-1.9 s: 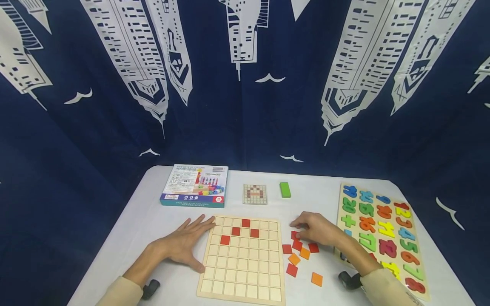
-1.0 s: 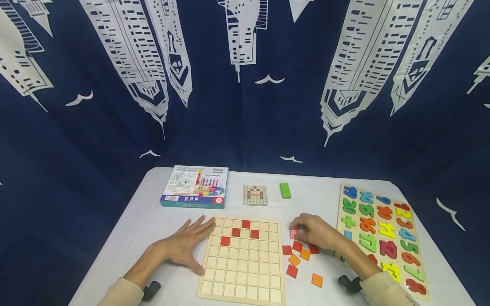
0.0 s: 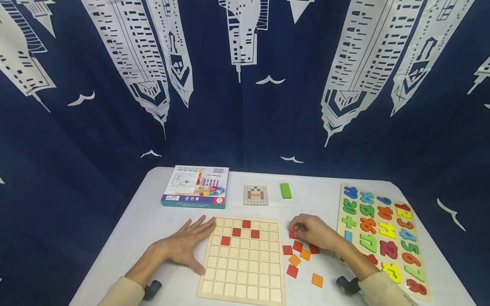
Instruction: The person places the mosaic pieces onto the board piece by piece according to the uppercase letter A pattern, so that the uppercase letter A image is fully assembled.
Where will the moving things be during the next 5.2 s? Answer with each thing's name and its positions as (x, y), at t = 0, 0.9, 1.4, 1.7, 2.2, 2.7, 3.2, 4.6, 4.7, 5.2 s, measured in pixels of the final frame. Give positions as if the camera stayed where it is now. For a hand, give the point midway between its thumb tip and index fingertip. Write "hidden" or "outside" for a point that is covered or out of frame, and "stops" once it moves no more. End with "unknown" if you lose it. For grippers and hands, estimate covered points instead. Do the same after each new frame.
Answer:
red square tile: (292, 233) (291, 231) (287, 229) (278, 229) (261, 233) (242, 241) (227, 247) (224, 251) stops
right hand: (296, 233) (295, 229) (291, 227) (282, 227) (266, 230) (248, 236) (233, 243) (228, 248) stops

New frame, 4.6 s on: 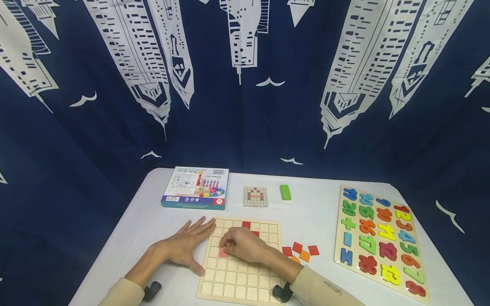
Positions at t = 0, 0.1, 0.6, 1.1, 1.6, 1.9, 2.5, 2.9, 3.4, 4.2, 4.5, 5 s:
red square tile: (287, 251) (287, 251) (287, 251) (287, 251) (287, 251) (287, 251) (287, 251) (287, 250) (287, 249) (288, 243) (282, 243) (265, 246)
right hand: (227, 249) (227, 249) (227, 250) (229, 248) (263, 237) (285, 238) (291, 249) (290, 250) (291, 249) (291, 243) (286, 241) (270, 244)

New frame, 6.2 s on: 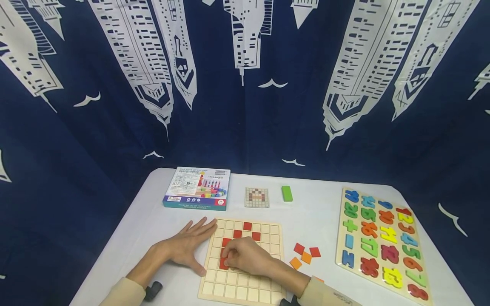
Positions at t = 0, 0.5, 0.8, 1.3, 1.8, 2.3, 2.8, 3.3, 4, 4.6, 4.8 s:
right hand: (228, 262) (227, 263) (228, 262) (229, 263) (242, 259) (279, 243) (300, 248) stops

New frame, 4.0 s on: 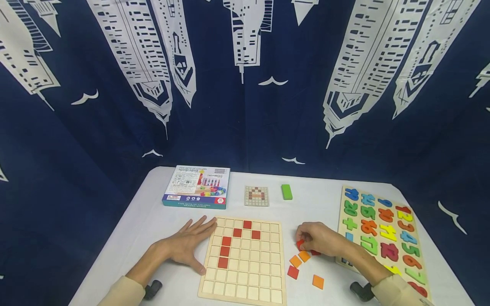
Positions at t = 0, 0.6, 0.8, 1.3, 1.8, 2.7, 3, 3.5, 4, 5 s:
red square tile: (300, 245) (299, 245) (296, 245) (279, 245) (267, 245) stops
right hand: (303, 246) (303, 246) (300, 245) (286, 244) (273, 243) (270, 243) (270, 243) (270, 243) (269, 242) (317, 244)

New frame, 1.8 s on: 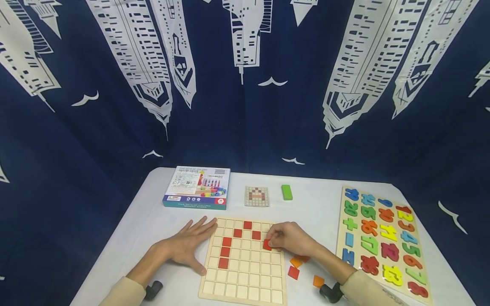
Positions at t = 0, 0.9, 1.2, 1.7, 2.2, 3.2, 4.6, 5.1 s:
red square tile: hidden hidden hidden hidden hidden (315, 250) (306, 242) (291, 244)
right hand: (274, 243) (270, 243) (270, 243) (270, 243) (270, 242) (317, 244) (312, 241) (297, 242)

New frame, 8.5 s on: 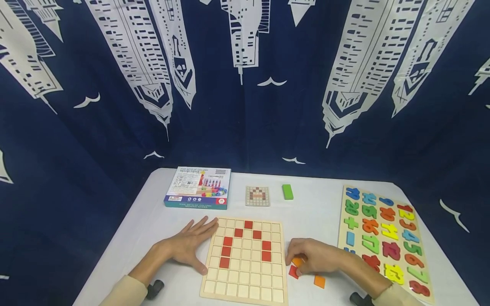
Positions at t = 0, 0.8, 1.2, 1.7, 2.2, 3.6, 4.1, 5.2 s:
red square tile: (294, 272) (294, 269) (292, 268) (278, 261) (267, 265) stops
right hand: (297, 270) (298, 270) (298, 266) (282, 259) (270, 262) (270, 264) (269, 266) (287, 248)

